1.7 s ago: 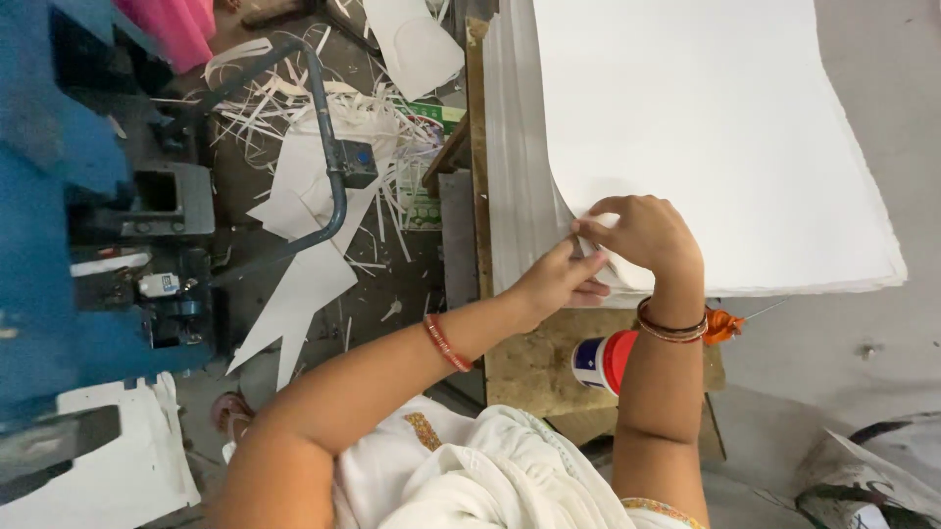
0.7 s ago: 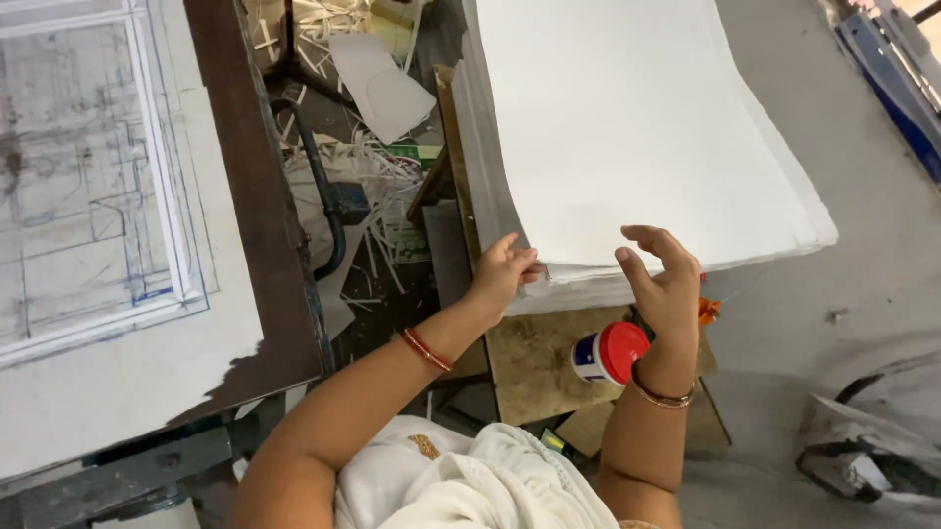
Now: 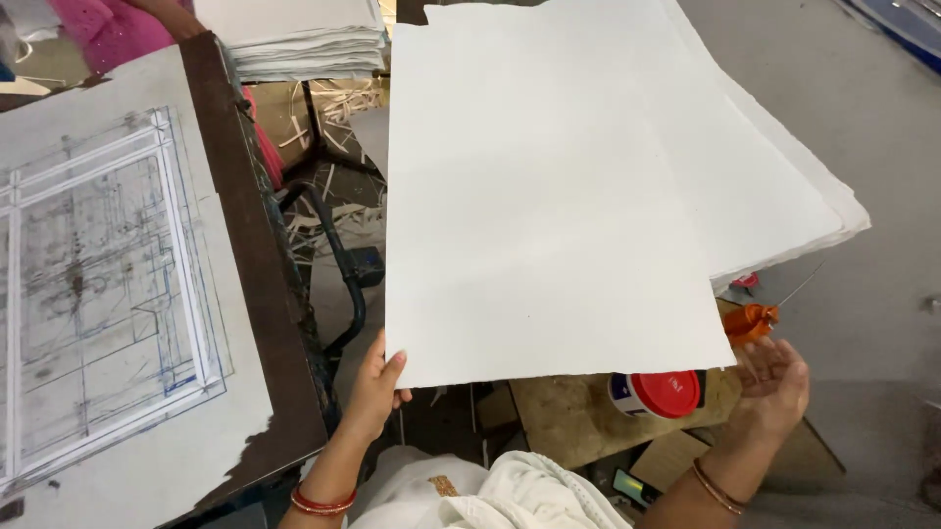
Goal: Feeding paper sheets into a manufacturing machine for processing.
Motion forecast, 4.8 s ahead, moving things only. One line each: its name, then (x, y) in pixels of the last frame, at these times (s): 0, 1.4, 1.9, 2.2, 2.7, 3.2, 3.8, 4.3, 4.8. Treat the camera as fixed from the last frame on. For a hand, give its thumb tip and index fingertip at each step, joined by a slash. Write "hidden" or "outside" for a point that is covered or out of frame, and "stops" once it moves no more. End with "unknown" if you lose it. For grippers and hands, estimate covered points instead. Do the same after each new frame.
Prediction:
large white paper sheet: (544, 191) (477, 222) (484, 203) (464, 193) (103, 151) (119, 280) (101, 311) (90, 282) (90, 282)
large white paper sheet: (750, 169) (750, 169) (750, 169) (750, 169) (750, 169) (750, 169) (750, 169) (605, 145) (632, 136)
left hand: (405, 350)/(402, 322) (407, 328)/(408, 312) (388, 212)/(385, 198) (354, 141)/(352, 135) outside (106, 417)/(96, 425) (98, 444)/(84, 452) (20, 521)/outside (67, 494)/(53, 490)

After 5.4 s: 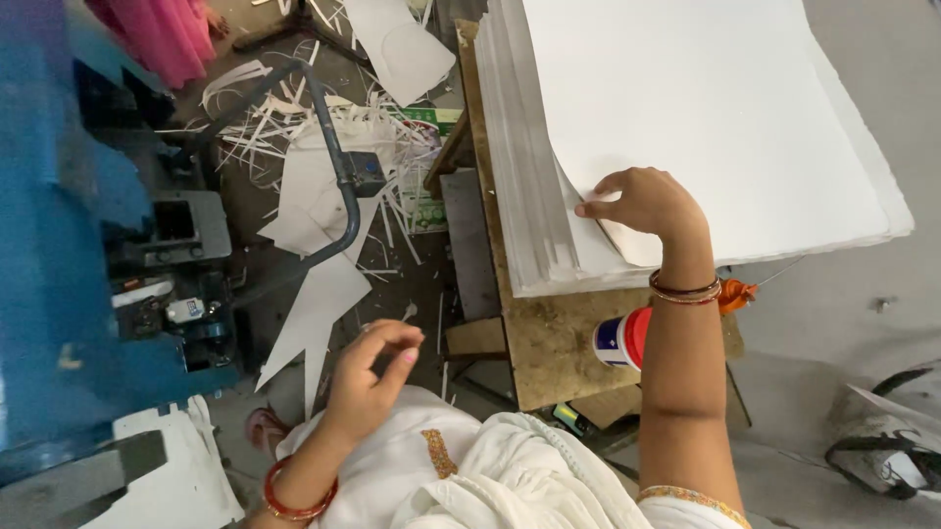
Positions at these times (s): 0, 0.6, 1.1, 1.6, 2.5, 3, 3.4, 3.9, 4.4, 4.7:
large white paper sheet: (698, 110) (719, 97) (587, 148) (581, 73) (118, 140) (92, 139) (61, 150) stops
large white paper sheet: hidden hidden outside outside outside outside (512, 22) (659, 70) (732, 96) (752, 104)
left hand: (414, 350)/(418, 333) (641, 227)/(630, 218) (412, 282)/(407, 256) (305, 113)/(308, 69) (55, 307)/(36, 307) (17, 335)/outside unknown
right hand: (581, 215)/(603, 199) (632, 185)/(630, 193) (743, 302)/(724, 289) unknown

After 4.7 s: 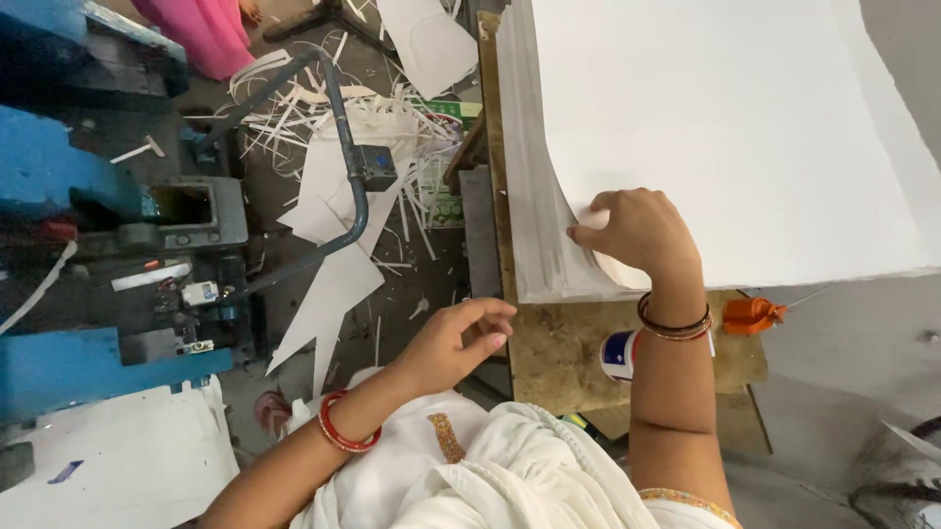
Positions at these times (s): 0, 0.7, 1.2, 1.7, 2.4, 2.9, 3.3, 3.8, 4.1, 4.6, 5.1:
large white paper sheet: (720, 125) (783, 125) (604, 165) (255, 48) (146, 120) (114, 112) (83, 148) stops
large white paper sheet: hidden hidden (623, 58) (623, 58) (623, 58) (623, 58) (708, 110) (762, 115) (761, 111) (751, 102) (764, 107)
left hand: (500, 338)/(512, 313) (631, 237)/(617, 217) (385, 281)/(387, 253) (61, 176)/(54, 150) (84, 276)/(78, 276) (24, 301)/(1, 302) unknown
right hand: (574, 236)/(596, 216) (639, 214)/(641, 200) (704, 338)/(710, 325) (455, 232)/(461, 217) (324, 213)/(341, 183) (450, 238)/(454, 216) (598, 204)/(640, 192) (619, 210)/(641, 200) (614, 211)/(636, 201) (600, 222)/(618, 210) (610, 222)/(627, 220)

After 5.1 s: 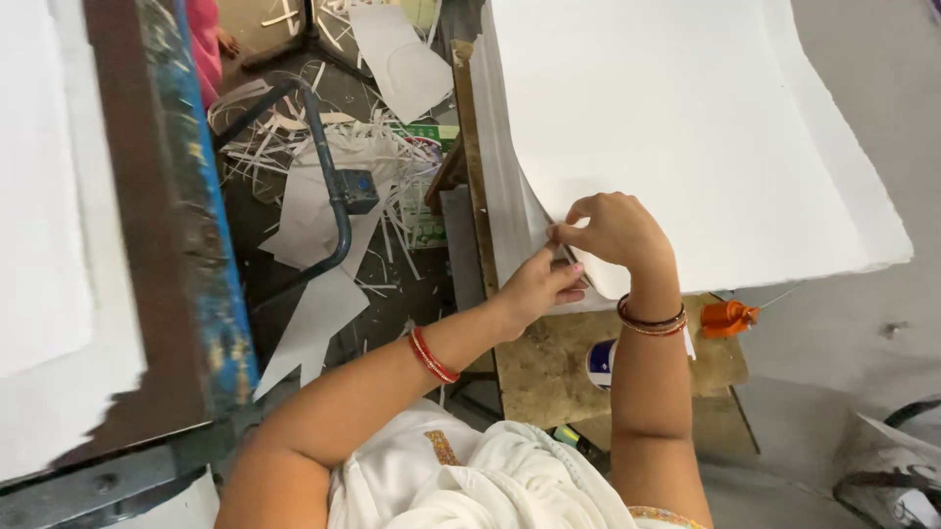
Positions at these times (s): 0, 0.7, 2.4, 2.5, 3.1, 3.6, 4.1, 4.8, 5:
large white paper sheet: (676, 125) (510, 171) outside outside outside outside outside hidden hidden
bunch of white paper sheets: hidden (654, 99) (654, 99) (654, 99) (657, 113) (663, 128) (668, 139) (660, 138) (648, 140)
left hand: (580, 264)/(575, 238) (323, 276)/(331, 252) outside unknown
right hand: (556, 233)/(574, 230) (673, 360)/(671, 346) (609, 204)/(626, 185) (613, 206)/(641, 190) (552, 227)/(576, 204) (559, 233)/(582, 212) (549, 242)/(577, 215) (550, 240)/(562, 217) (548, 241)/(560, 218)

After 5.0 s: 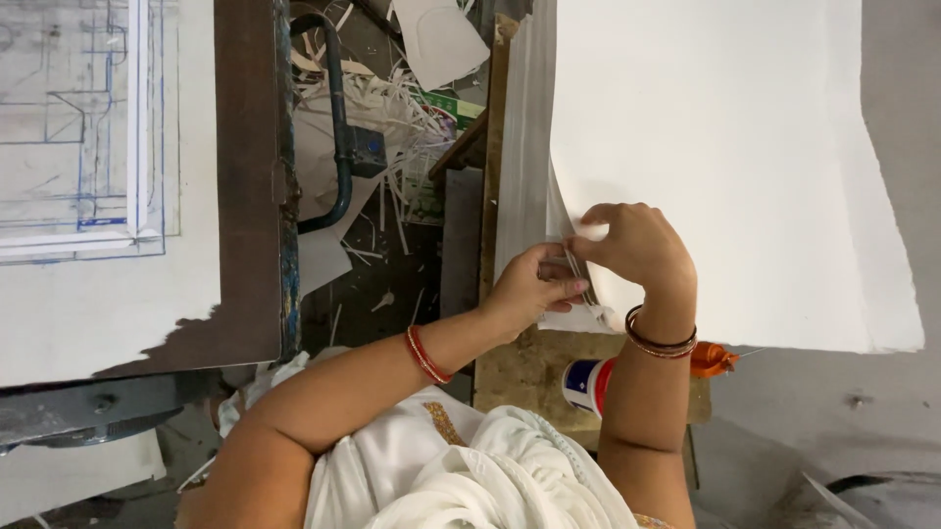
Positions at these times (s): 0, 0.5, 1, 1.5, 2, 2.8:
bunch of white paper sheets: (713, 169) (694, 153) (690, 148) (704, 147) (723, 138) (724, 128)
left hand: (582, 282)/(575, 255) (583, 277)/(573, 250) (578, 275)/(578, 246) (558, 272)/(532, 226) (587, 282)/(561, 221) (630, 247)/(621, 191)
right hand: (576, 246)/(589, 227) (570, 240)/(589, 222) (577, 238)/(589, 228) (575, 234)/(587, 224) (599, 225)/(603, 210) (730, 233)/(738, 205)

